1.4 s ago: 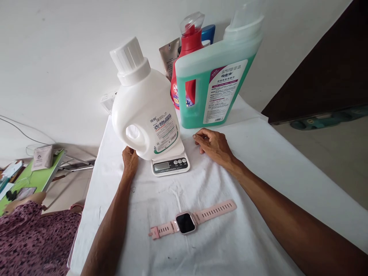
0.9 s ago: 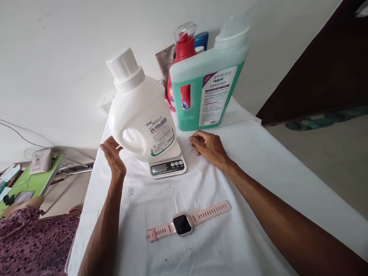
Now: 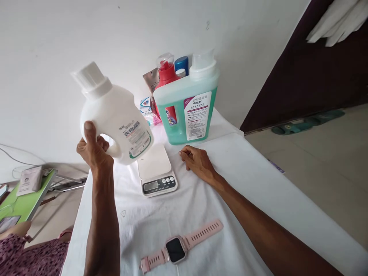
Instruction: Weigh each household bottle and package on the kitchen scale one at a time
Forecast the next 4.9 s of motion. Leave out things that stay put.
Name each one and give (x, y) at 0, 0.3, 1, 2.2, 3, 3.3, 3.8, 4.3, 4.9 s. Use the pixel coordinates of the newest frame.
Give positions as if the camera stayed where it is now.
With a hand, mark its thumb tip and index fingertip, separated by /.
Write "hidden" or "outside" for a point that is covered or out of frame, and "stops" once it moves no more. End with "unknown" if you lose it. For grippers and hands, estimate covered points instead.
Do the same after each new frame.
white detergent bottle: (115, 121) (115, 108) (140, 112) (137, 113) stops
white cardboard box: (96, 128) (96, 128) (96, 128) (114, 120) (102, 128) (95, 150) (149, 154) (144, 153) (144, 153)
left hand: (90, 120)/(93, 143) (89, 103)/(95, 123) (114, 110)/(125, 117) (119, 127)/(105, 115) (104, 132)/(91, 123) (94, 153)/(82, 141) (147, 161)/(138, 142) (96, 143)/(105, 141) (119, 158)/(124, 161)

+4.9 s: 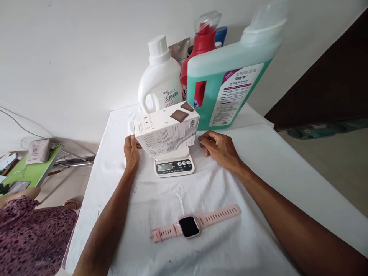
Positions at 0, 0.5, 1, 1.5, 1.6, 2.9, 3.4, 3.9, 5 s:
white detergent bottle: (160, 83) (160, 83) (160, 83) (160, 83) (160, 83) (160, 83) (160, 83) (152, 89) (160, 102)
white cardboard box: (167, 130) (167, 130) (167, 130) (165, 129) (165, 130) (240, 128) stops
left hand: (133, 135)/(136, 139) (137, 136)/(138, 137) (134, 140)/(138, 126) (160, 142)/(146, 121) (158, 141)/(147, 122) (232, 144)/(208, 121) (154, 89)/(141, 92) (143, 88)/(138, 101) (145, 100)/(132, 122)
right hand: (199, 138)/(202, 144) (199, 139)/(201, 145) (200, 138)/(202, 145) (201, 137)/(204, 145) (201, 137)/(205, 144) (213, 170)/(221, 178) (214, 164)/(221, 173) (214, 160)/(222, 170) (214, 162)/(219, 170)

